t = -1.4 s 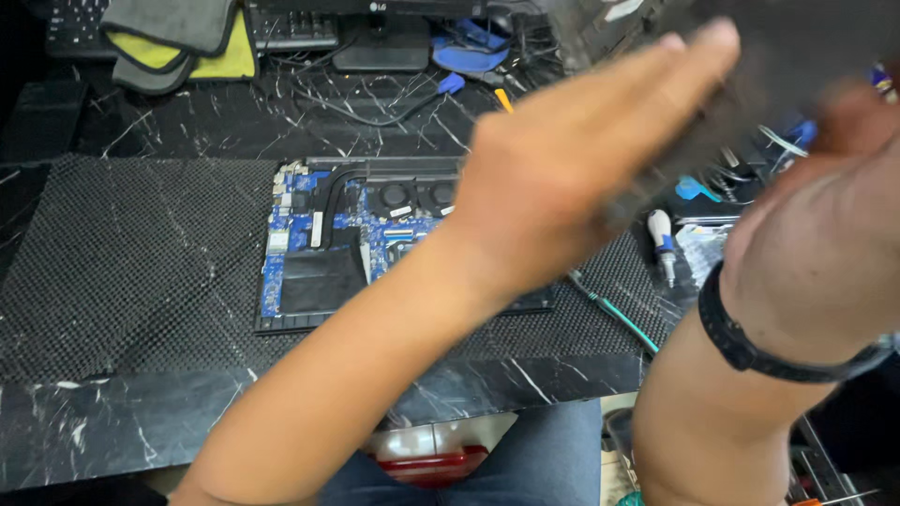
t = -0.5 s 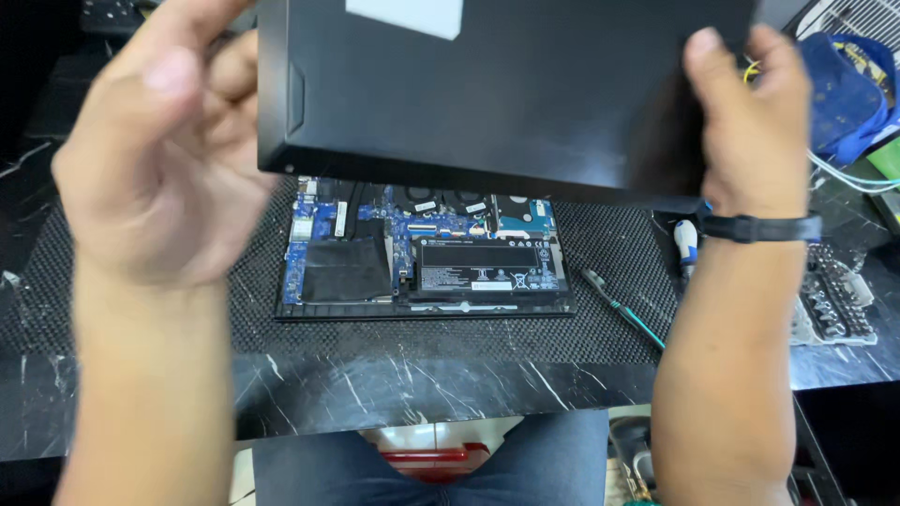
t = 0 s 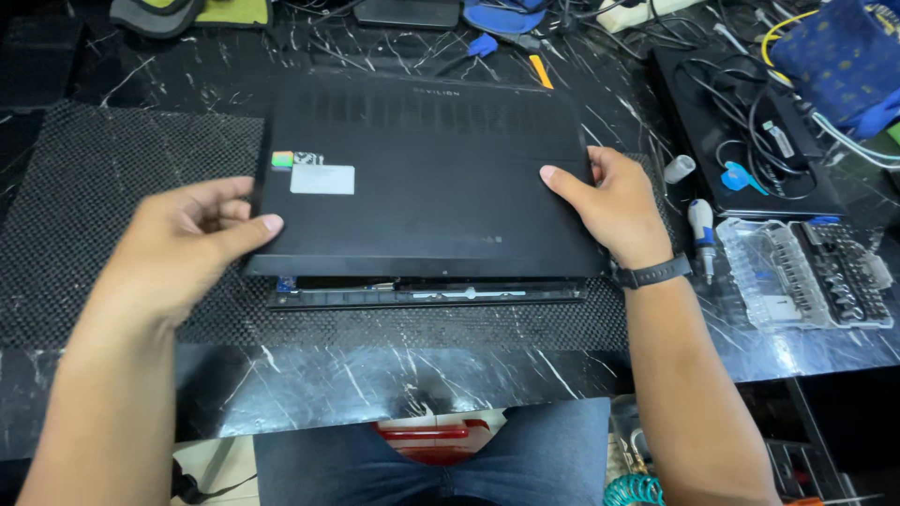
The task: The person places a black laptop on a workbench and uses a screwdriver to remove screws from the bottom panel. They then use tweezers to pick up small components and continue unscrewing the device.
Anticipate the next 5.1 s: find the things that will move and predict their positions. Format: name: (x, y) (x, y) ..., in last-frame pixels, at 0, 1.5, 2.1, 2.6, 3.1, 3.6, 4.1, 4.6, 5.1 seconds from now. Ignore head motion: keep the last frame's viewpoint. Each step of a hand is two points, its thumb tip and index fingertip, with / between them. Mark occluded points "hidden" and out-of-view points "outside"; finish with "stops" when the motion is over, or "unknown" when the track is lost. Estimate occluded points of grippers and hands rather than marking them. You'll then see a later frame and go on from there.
black laptop bottom cover: (429, 179) (429, 209) (430, 211) (432, 214) (433, 214) (432, 215) (433, 214) (436, 218) (430, 214)
left hand: (273, 227)/(250, 175) (306, 235)/(273, 223) (309, 242)/(275, 228) (306, 238)/(275, 228) (309, 240)/(277, 229) (312, 238)/(279, 234) (310, 238)/(274, 222) (310, 236)/(260, 197) (363, 153)/(332, 113)
right hand: (546, 171)/(554, 162) (515, 204)/(572, 189) (510, 202)/(569, 187) (517, 205)/(565, 205) (518, 207)/(562, 201) (517, 204)/(567, 199) (518, 206)/(564, 197) (532, 190)/(576, 177) (542, 150)/(538, 128)

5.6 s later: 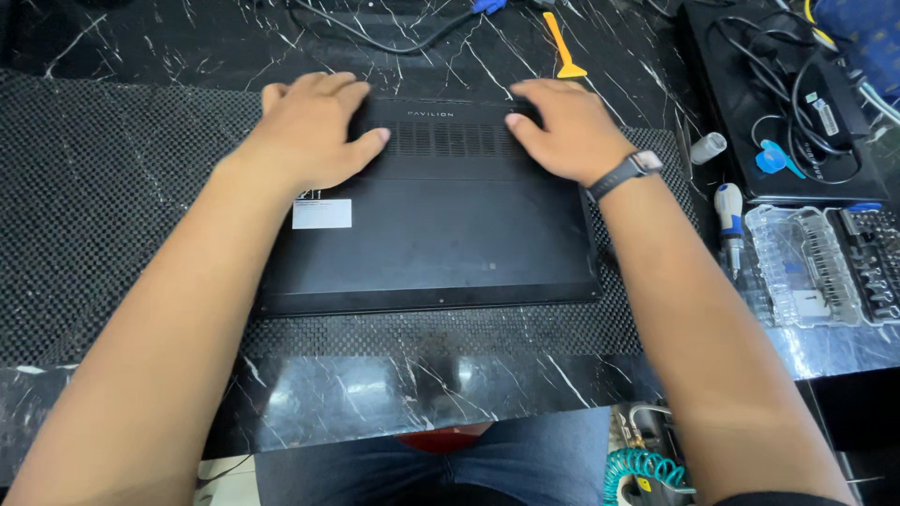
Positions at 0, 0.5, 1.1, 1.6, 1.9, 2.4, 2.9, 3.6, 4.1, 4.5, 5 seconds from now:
black laptop bottom cover: (429, 201) (429, 209) (434, 206) (436, 206) (436, 206) (443, 212) (439, 207) stops
teal toothbrush: (623, 261) (623, 261) (623, 261) (659, 305) (662, 252) (674, 243) stops
left hand: (386, 132)/(366, 88) (394, 149)/(366, 98) (314, 280)/(308, 209) (339, 278)/(336, 211) (556, 317)/(591, 259) (573, 308)/(605, 265) (573, 306)/(605, 261) (575, 301)/(607, 263) (568, 308)/(597, 243) stops
right hand: (512, 118)/(511, 87) (514, 135)/(519, 93) (597, 290)/(573, 209) (652, 323)/(660, 300) (649, 252)/(654, 247) (616, 301)/(615, 284) (601, 301)/(605, 281) (601, 300)/(605, 281) (598, 289)/(600, 282) (599, 290)/(600, 280) (600, 289)/(609, 280)

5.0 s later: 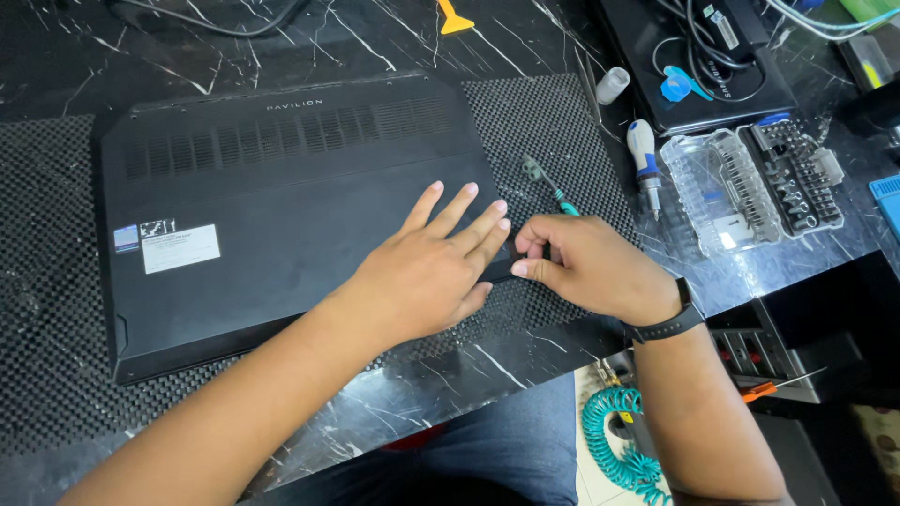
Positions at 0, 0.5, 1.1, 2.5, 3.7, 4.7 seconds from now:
left hand: (490, 289)/(505, 224) (490, 289)/(506, 226) (490, 289)/(506, 228) (478, 291)/(478, 260) (477, 289)/(465, 274) (262, 125)/(259, 93)
right hand: (516, 268)/(524, 255) (499, 255)/(522, 264) (517, 276)/(519, 250) (512, 270)/(495, 236) (450, 122)/(489, 127) (404, 104)/(394, 71)

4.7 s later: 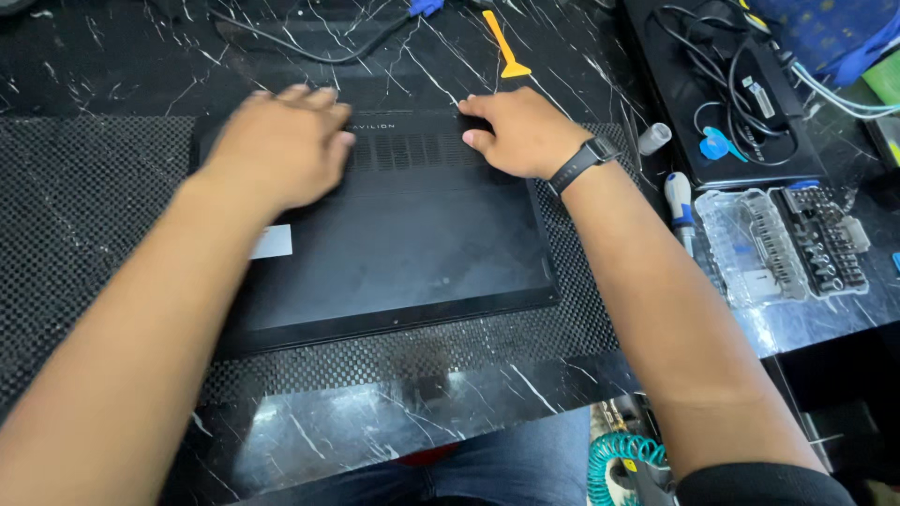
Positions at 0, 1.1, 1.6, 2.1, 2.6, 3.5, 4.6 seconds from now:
left hand: (345, 141)/(344, 112) (224, 162)/(226, 132) (204, 230)/(174, 160) (214, 275)/(179, 203) (216, 270)/(185, 216) (257, 326)/(223, 214) (435, 318)/(453, 275)
right hand: (470, 135)/(462, 105) (405, 128)/(388, 107) (394, 136)/(389, 103) (393, 137)/(387, 101) (288, 320)/(259, 224) (342, 358)/(293, 249) (529, 318)/(492, 233)

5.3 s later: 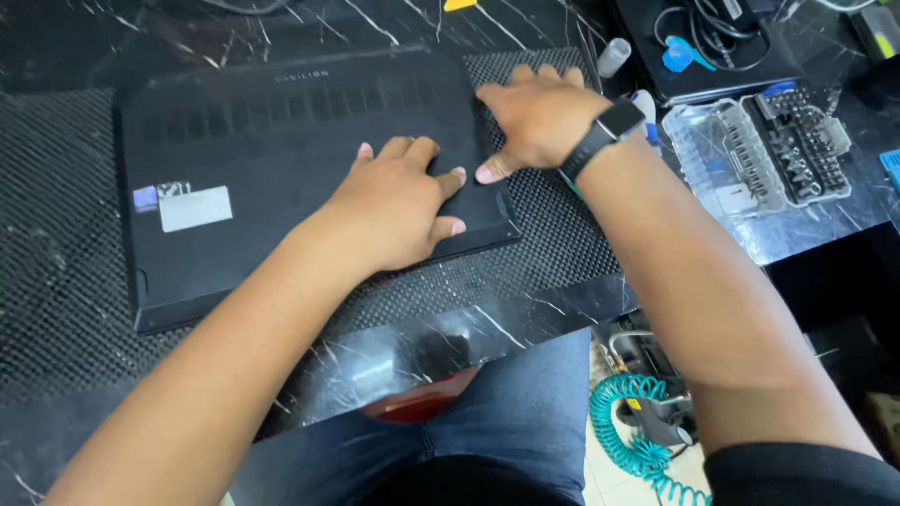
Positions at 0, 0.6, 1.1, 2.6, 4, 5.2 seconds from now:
black laptop bottom cover: (312, 183) (326, 184) (330, 186) (320, 175) (307, 174) (325, 178)
left hand: (461, 228)/(463, 175) (146, 162)/(107, 159) (150, 163)/(134, 171) (152, 219)/(111, 238) (178, 307)/(106, 325) (193, 329)/(134, 287)
right hand: (480, 181)/(483, 99) (459, 100)/(486, 110) (461, 104)/(493, 110) (474, 151)/(514, 142) (450, 263)/(451, 192) (519, 253)/(524, 221)

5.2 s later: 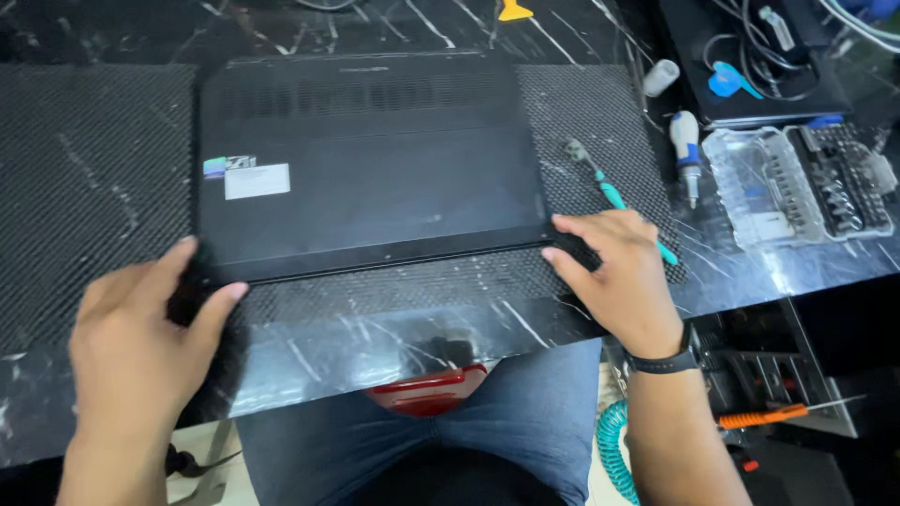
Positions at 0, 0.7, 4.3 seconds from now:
left hand: (233, 291)/(185, 245) (217, 295)/(173, 260) (328, 292)/(328, 261)
right hand: (548, 253)/(556, 222) (548, 253)/(553, 234) (576, 216)/(579, 214)

